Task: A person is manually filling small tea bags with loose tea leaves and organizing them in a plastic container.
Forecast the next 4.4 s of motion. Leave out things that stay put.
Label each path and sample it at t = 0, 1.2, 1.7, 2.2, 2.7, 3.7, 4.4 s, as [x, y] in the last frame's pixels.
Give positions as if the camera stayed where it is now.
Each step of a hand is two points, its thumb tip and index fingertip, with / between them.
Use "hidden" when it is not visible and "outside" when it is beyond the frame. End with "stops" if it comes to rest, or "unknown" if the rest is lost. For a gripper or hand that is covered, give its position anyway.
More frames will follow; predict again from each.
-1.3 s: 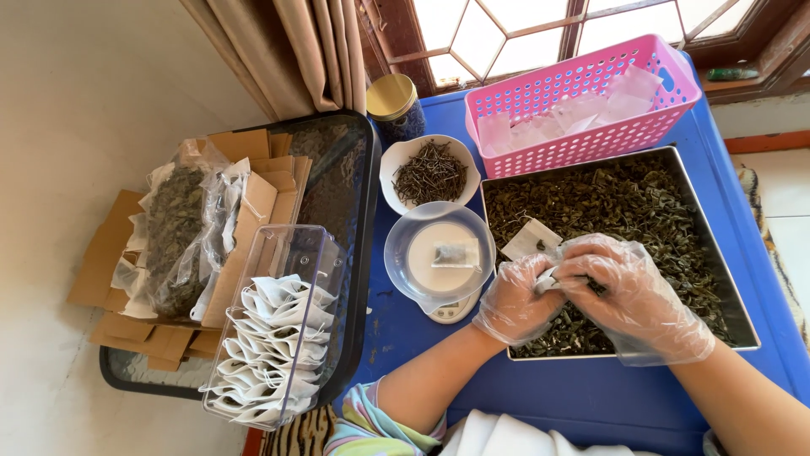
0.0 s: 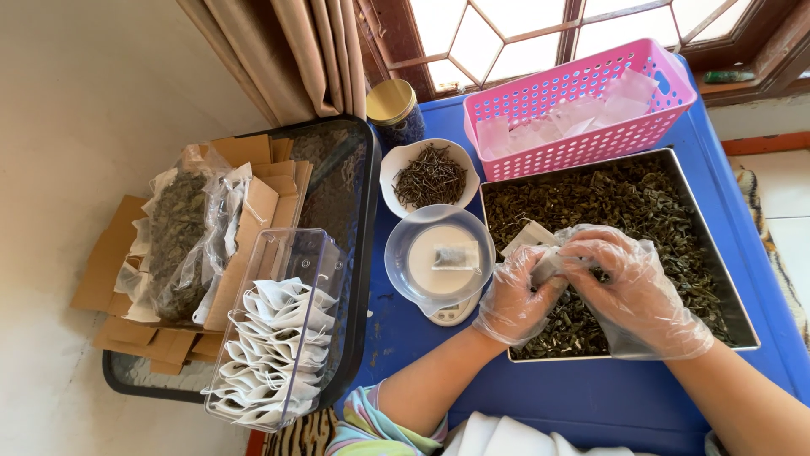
left hand: [562, 275]/[557, 259] [554, 269]/[551, 246] [554, 272]/[562, 242] [550, 272]/[557, 239] [547, 279]/[555, 240] [564, 280]/[553, 255] [554, 276]/[556, 277]
right hand: [569, 268]/[566, 252] [570, 269]/[560, 247] [565, 270]/[555, 258] [561, 273]/[551, 259] [558, 282]/[538, 275] [575, 271]/[570, 268] [558, 285]/[556, 284]

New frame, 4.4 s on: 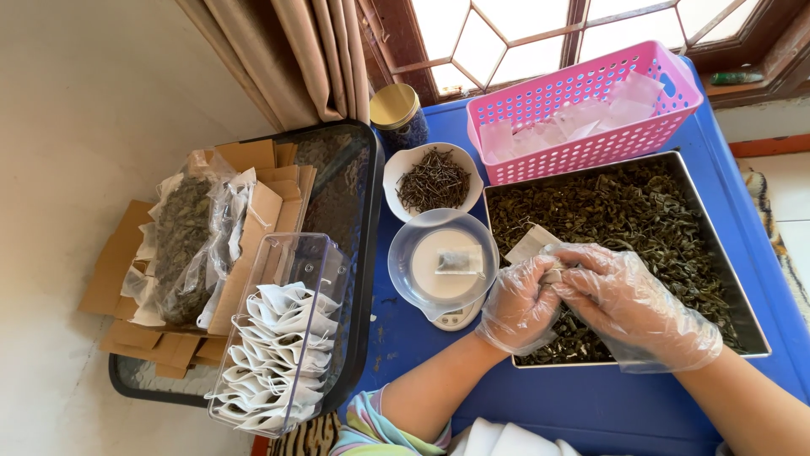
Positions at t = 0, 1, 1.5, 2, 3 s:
filled white tea bag: [552, 274] [589, 254] [495, 239] [412, 250] [412, 250]
flat white tea bag: [533, 244] [533, 244] [533, 244] [533, 244] [568, 251]
left hand: [557, 278]/[559, 280] [572, 298]/[565, 308] [579, 313]/[592, 304] [584, 324]/[569, 334] [583, 327]/[596, 308]
right hand: [561, 287]/[560, 286] [618, 241]/[605, 238] [520, 236]/[513, 242] [484, 222]/[479, 211] [596, 252]/[563, 243]

